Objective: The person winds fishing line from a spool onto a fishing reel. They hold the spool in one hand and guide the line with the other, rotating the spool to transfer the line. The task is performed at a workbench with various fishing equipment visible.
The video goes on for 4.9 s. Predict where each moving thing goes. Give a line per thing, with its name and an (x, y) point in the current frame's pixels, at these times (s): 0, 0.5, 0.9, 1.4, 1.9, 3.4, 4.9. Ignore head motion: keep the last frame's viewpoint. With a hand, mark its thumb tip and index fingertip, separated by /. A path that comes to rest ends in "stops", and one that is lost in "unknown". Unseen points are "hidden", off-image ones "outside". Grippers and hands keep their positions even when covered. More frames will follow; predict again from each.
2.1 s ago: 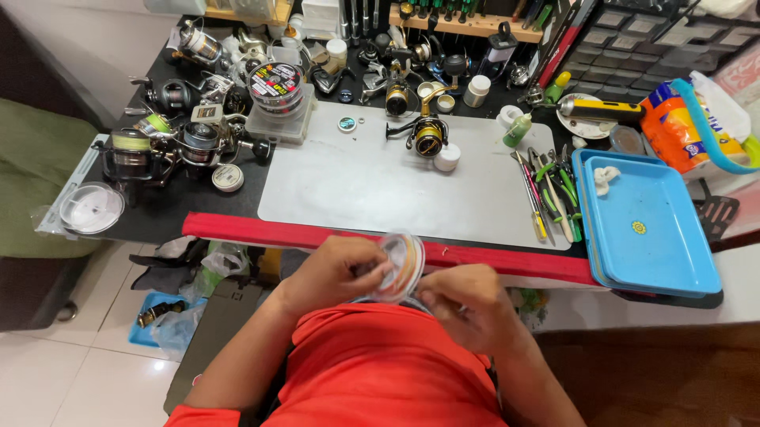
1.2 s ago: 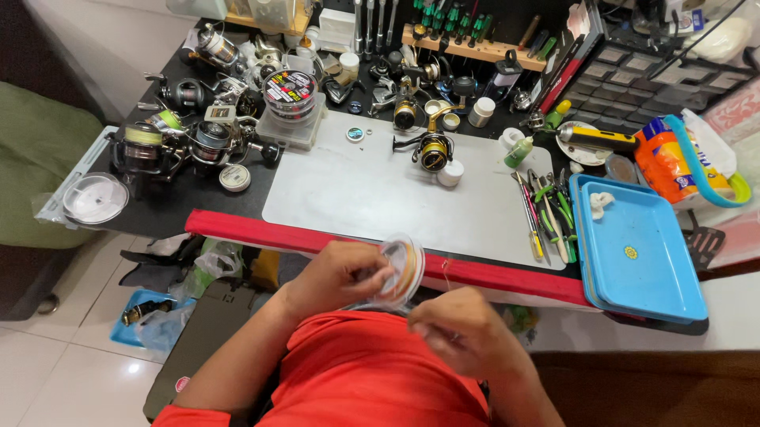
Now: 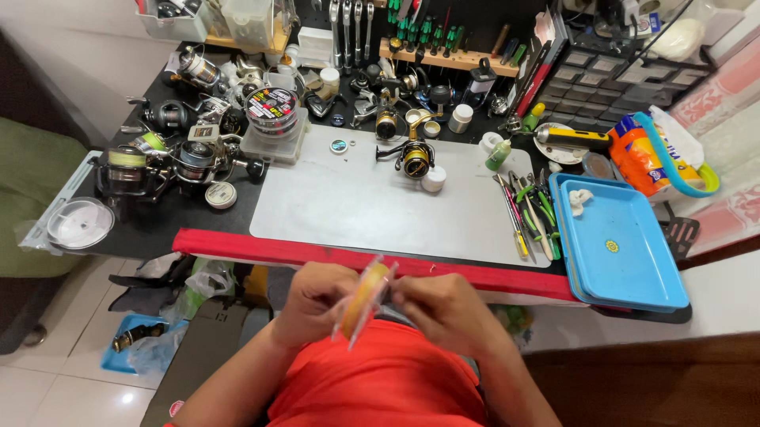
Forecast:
clear plastic spool of multicolored fishing line: (365, 300) (363, 301) (372, 319) (369, 301) (363, 300) (374, 270) (380, 265)
left hand: (354, 309)/(362, 316) (350, 308)/(368, 311) (359, 318)/(363, 327) (357, 301)/(369, 316) (349, 306)/(359, 317) (363, 270)/(367, 282) (372, 268)/(369, 278)
right hand: (399, 300)/(391, 300) (393, 306)/(391, 314) (421, 284)/(411, 287) (403, 295)/(394, 297) (399, 293)/(387, 293) (376, 333)/(377, 339) (401, 332)/(395, 339)

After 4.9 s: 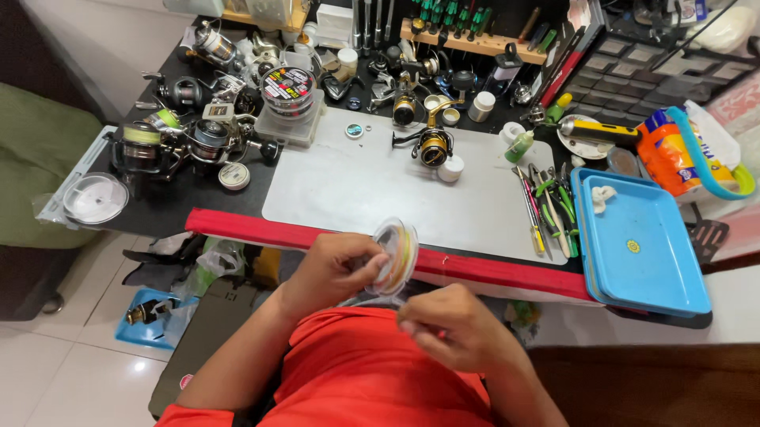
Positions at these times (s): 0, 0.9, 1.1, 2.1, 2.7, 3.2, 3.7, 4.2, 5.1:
clear plastic spool of multicolored fishing line: (394, 256) (393, 260) (399, 325) (379, 311) (382, 252) (368, 254) (374, 283) (371, 289) (395, 326)
left hand: (386, 259)/(383, 268) (386, 266)/(382, 281) (394, 320)/(392, 327) (375, 315)/(375, 317) (373, 256)/(378, 273) (363, 253)/(381, 258) (365, 286)/(371, 297) (361, 294)/(370, 303) (389, 324)/(383, 329)
right hand: (413, 325)/(407, 332) (400, 323)/(394, 331) (454, 274)/(440, 278) (443, 279)/(434, 276) (397, 327)/(400, 335) (386, 321)/(386, 323) (411, 304)/(403, 309) (411, 298)/(407, 305) (451, 277)/(437, 279)

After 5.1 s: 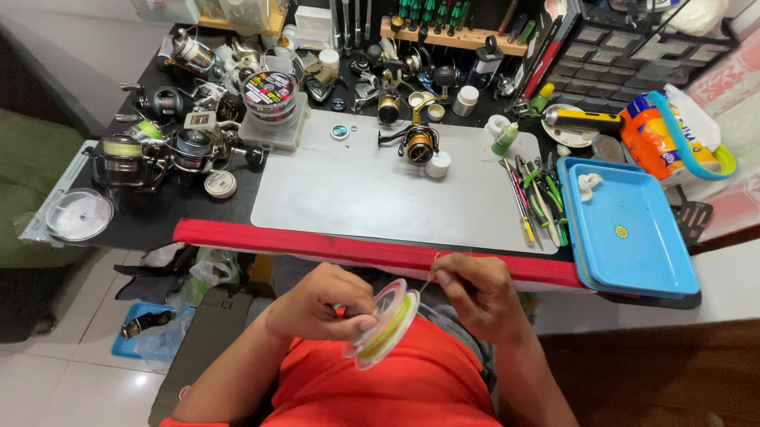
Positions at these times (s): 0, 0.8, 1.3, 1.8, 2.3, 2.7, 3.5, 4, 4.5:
clear plastic spool of multicolored fishing line: (386, 324) (383, 250) (381, 247) (377, 247) (379, 245) (361, 294) (403, 235) (406, 237) (408, 248)
left hand: (380, 322)/(375, 327) (374, 254)/(374, 264) (372, 250)/(374, 262) (368, 252)/(372, 265) (368, 251)/(378, 257) (346, 298)/(368, 304) (401, 229)/(400, 238) (402, 236)/(404, 241) (406, 244)/(405, 251)
right hand: (441, 272)/(426, 275) (396, 334)/(396, 342) (402, 328)/(396, 338) (396, 334)/(394, 344) (389, 330)/(392, 338) (402, 303)/(397, 309) (438, 232)/(435, 234) (436, 243)/(429, 256) (452, 220)/(440, 226)

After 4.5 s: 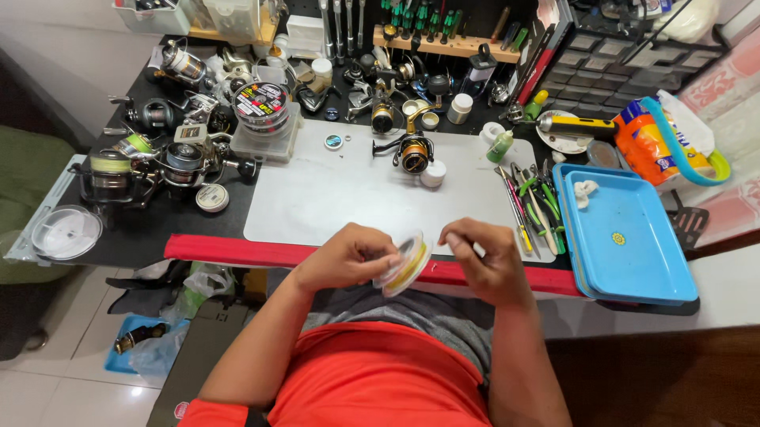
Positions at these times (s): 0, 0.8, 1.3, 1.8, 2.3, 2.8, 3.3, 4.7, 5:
clear plastic spool of multicolored fishing line: (403, 263) (390, 215) (389, 219) (395, 232) (393, 237) (393, 246) (395, 246) (390, 241) (382, 272)
left hand: (400, 259)/(399, 267) (383, 214)/(387, 227) (381, 223)/(383, 232) (391, 235)/(391, 241) (387, 239)/(390, 243) (387, 247)/(389, 251) (389, 246)/(392, 253) (383, 241)/(385, 248) (381, 277)/(379, 290)
right hand: (446, 236)/(434, 242) (396, 286)/(395, 293) (401, 290)/(397, 299) (405, 292)/(409, 304) (414, 299)/(408, 309) (418, 294)/(407, 300) (421, 287)/(417, 297) (405, 309)/(406, 321) (406, 276)/(401, 279)

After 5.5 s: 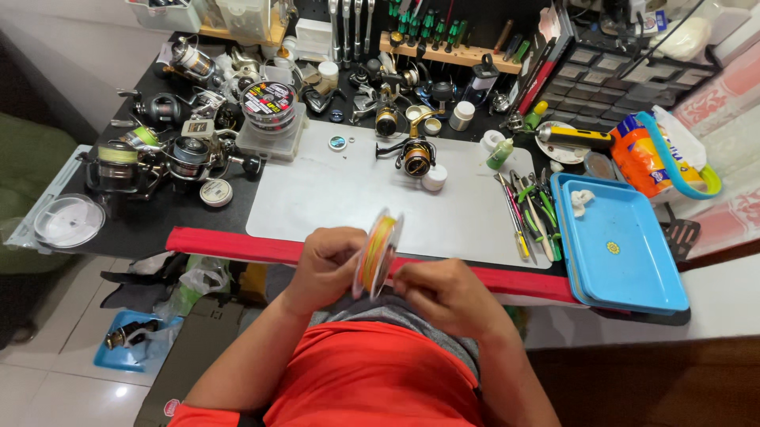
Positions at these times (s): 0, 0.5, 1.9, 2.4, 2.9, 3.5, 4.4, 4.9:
clear plastic spool of multicolored fishing line: (376, 254) (387, 275) (355, 229) (293, 164) (378, 259) (409, 222) (412, 300) (408, 293)
left hand: (378, 252)/(377, 269) (386, 277)/(386, 289) (335, 233)/(360, 240) (288, 168)/(305, 176) (371, 262)/(361, 271) (401, 222)/(409, 231) (410, 301)/(403, 313) (402, 294)/(399, 306)
right hand: (400, 290)/(400, 295) (407, 285)/(405, 291) (438, 335)/(439, 344) (429, 348)/(432, 357) (605, 288)/(587, 279) (407, 320)/(406, 323) (436, 263)/(425, 264) (398, 292)/(412, 295)

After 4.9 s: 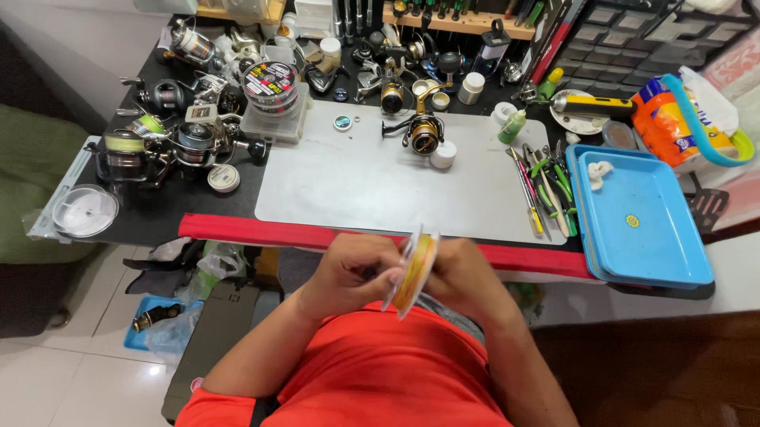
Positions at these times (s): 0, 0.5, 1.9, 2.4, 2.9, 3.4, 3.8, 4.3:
clear plastic spool of multicolored fishing line: (412, 272) (402, 255) (412, 301) (402, 300) (406, 299) (403, 290) (414, 296) (410, 296)
left hand: (406, 272)/(404, 285) (392, 259)/(394, 269) (403, 307)/(398, 304) (396, 304)/(395, 305) (397, 304)/(392, 303) (390, 295)/(392, 292) (406, 295)/(403, 298) (405, 297)/(401, 301)
right hand: (403, 271)/(417, 273) (395, 292)/(404, 290) (457, 240)/(447, 247) (437, 244)/(426, 248) (431, 246)/(425, 249) (432, 238)/(427, 244) (454, 238)/(442, 239) (468, 238)/(453, 239)

